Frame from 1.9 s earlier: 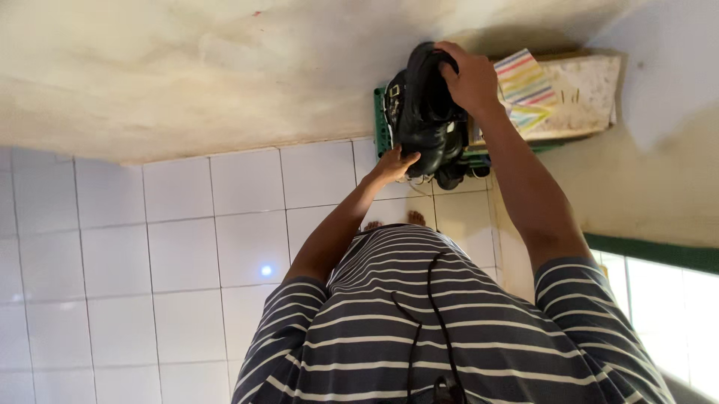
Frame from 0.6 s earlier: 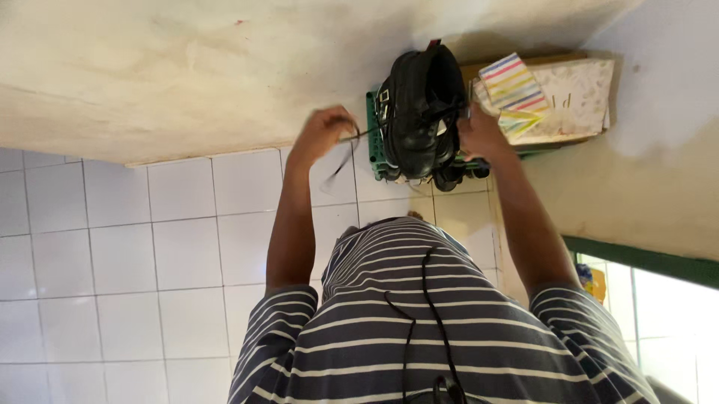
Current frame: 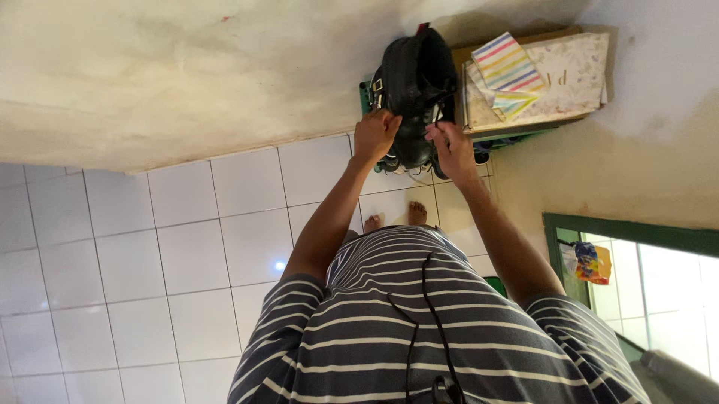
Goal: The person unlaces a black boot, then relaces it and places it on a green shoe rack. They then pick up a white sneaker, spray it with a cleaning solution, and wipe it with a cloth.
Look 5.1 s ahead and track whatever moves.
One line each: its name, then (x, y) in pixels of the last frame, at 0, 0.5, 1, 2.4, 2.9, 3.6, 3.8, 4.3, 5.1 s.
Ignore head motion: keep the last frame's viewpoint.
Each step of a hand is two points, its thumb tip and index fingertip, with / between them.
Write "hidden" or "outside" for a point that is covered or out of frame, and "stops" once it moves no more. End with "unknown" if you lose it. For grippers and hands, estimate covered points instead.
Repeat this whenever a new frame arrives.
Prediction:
black lace-up boot: (420, 92) (416, 82) (412, 81) (414, 88) (420, 99) (414, 98) (418, 98) (411, 104) (404, 106)
left hand: (402, 121)/(393, 121) (423, 121)/(421, 122) (411, 112)/(418, 115) (410, 122)/(409, 120) (392, 111)/(391, 121) (380, 101)/(382, 114) (384, 103)/(387, 116) (373, 106)/(379, 110) (391, 104)/(398, 102)
right hand: (435, 129)/(435, 126) (428, 130)/(418, 134) (434, 132)/(429, 138) (436, 121)/(440, 112) (559, 107)/(546, 113) (520, 120)/(530, 110) (450, 123)/(460, 109) (445, 113)/(447, 115) (444, 102)/(435, 102)

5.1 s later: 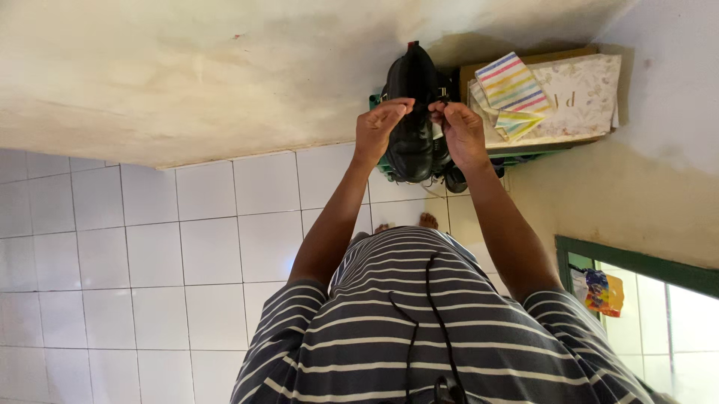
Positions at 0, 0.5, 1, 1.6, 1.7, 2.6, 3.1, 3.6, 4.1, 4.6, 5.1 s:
black lace-up boot: (412, 112) (408, 112) (390, 121) (393, 114) (393, 116) (401, 116) (399, 110) (401, 105) (398, 107) (396, 119) (402, 126)
left hand: (399, 110)/(406, 108) (408, 97)/(414, 95) (406, 83)/(405, 83) (408, 123)/(394, 99) (406, 120)/(396, 99) (398, 94)/(395, 120) (384, 87)/(377, 96) (365, 82)/(375, 98) (334, 86)/(336, 103) (322, 97)/(327, 114) (356, 135)/(358, 129)
right hand: (452, 109)/(443, 108) (435, 93)/(426, 89) (406, 106)/(397, 107) (401, 93)/(406, 102) (402, 92)/(404, 100) (414, 111)/(407, 107) (405, 105)/(406, 103) (409, 100)/(415, 98) (439, 108)/(444, 109) (444, 113)/(453, 120) (453, 119)/(427, 99)

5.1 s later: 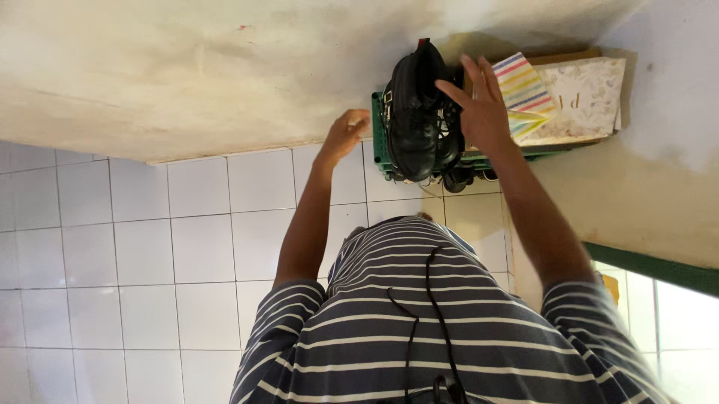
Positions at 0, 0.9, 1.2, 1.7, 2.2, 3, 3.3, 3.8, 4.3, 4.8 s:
black lace-up boot: (417, 112) (461, 130) (482, 199) (508, 267) (497, 211) (489, 185) (478, 195) (496, 192) (502, 190) (494, 199)
left hand: (367, 121)/(368, 115) (411, 128)/(416, 121) (441, 164)/(444, 162) (466, 258)/(461, 241) (496, 236)/(485, 217) (476, 194)/(477, 176) (474, 194)/(473, 177) (469, 223)/(467, 211) (465, 213)/(457, 191) (465, 202)/(454, 183)
right hand: (470, 105)/(444, 84) (485, 146)/(485, 135) (497, 229)/(507, 225) (517, 285)/(526, 289) (492, 243)/(496, 238) (477, 193)/(485, 188) (463, 214)/(494, 210) (489, 199)/(511, 195) (491, 197)/(514, 195) (458, 217)/(464, 214)

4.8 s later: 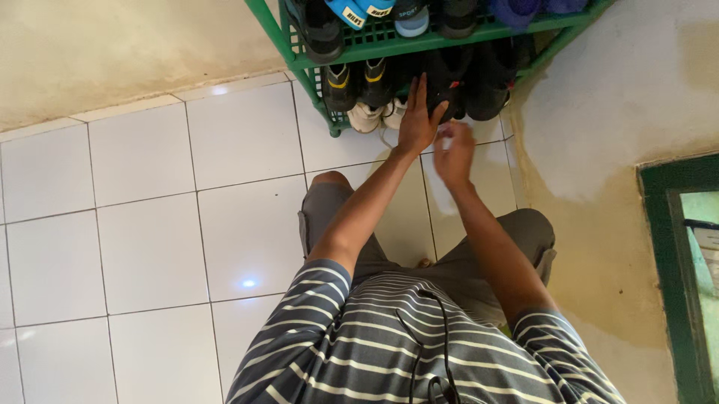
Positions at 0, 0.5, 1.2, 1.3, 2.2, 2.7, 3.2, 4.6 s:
white sneaker with grey straps: (364, 117) (357, 127) (362, 160) (360, 166) (253, 210) (243, 239) (233, 243) (274, 236)
left hand: (446, 105)/(421, 74) (372, 145)/(373, 130) (365, 211)/(371, 197) (365, 222)/(368, 210) (239, 238)/(231, 235) (237, 240)/(226, 237) (231, 244)/(217, 238) (228, 215)/(219, 195)
right hand: (441, 136)/(449, 126) (393, 187)/(396, 177) (365, 180)/(384, 165) (358, 186)/(370, 167) (295, 210)/(294, 191) (264, 212)/(268, 207) (256, 217)/(252, 193) unknown

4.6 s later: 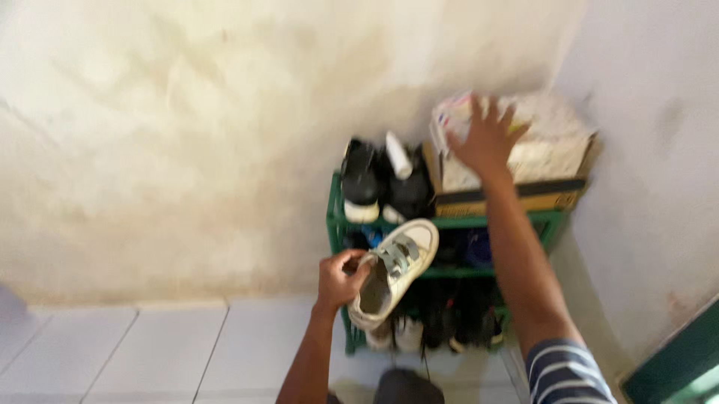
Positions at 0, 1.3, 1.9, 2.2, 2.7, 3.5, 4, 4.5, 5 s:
white sneaker with grey straps: (393, 273) (352, 255) (325, 257) (300, 283) (283, 316) (286, 306) (305, 306) (303, 306) (296, 300)
small white spray bottle: (398, 155) (397, 149) (360, 163) (339, 250) (315, 306) (333, 298) (336, 309) (342, 303) (350, 298)
colourful striped cloth: (461, 114) (433, 148) (382, 158) (351, 236) (324, 312) (322, 301) (328, 315) hidden hidden
left hand: (369, 262)/(366, 253) (326, 249)/(322, 244) (296, 267)/(288, 262) (277, 299)/(270, 295) (268, 332)/(255, 335) (259, 319)/(248, 326) (278, 311)/(272, 308) (276, 312)/(271, 310) (273, 316)/(264, 314)
right hand: (448, 132)/(476, 95) (392, 161)/(410, 151) (367, 185)/(378, 165) (342, 269)/(349, 248) (315, 322)/(319, 306) (332, 307)/(326, 273) (327, 317)/(321, 281) (334, 308)/(328, 280) (341, 301)/(333, 276)

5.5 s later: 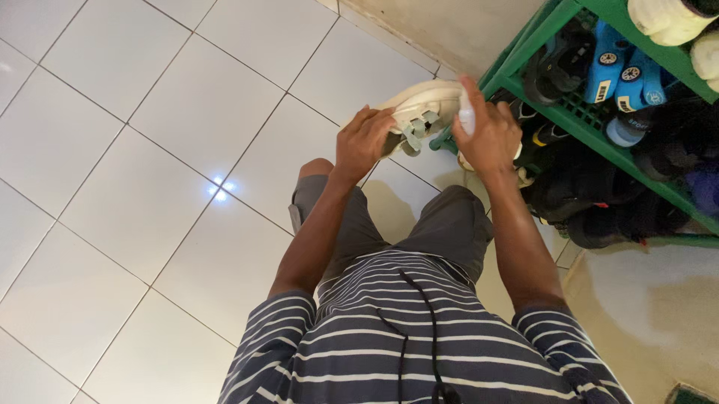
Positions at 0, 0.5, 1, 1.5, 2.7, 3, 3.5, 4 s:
white sneaker with grey straps: (418, 112) (407, 107) (362, 103) (346, 89) (358, 109) (354, 89) (360, 101) (353, 108)
small white spray bottle: (466, 118) (444, 114) (413, 155) (413, 166) (399, 172) stops
colourful striped cloth: hidden hidden (416, 165) (424, 178) (380, 45) (356, 87) (371, 37) (373, 66)
left hand: (389, 127)/(391, 119) (372, 112)/(371, 103) (339, 117)/(332, 117) (321, 107)/(313, 107) (326, 112)/(322, 101) (316, 107)/(316, 98) (330, 113)/(325, 104) (320, 115)/(318, 107)
right hand: (458, 119)/(464, 79) (432, 123)/(455, 87) (401, 152)/(411, 143) (404, 168)/(408, 154) (386, 85)/(372, 59) (365, 127)/(351, 105) (386, 75)/(362, 53) (379, 108)/(367, 83)

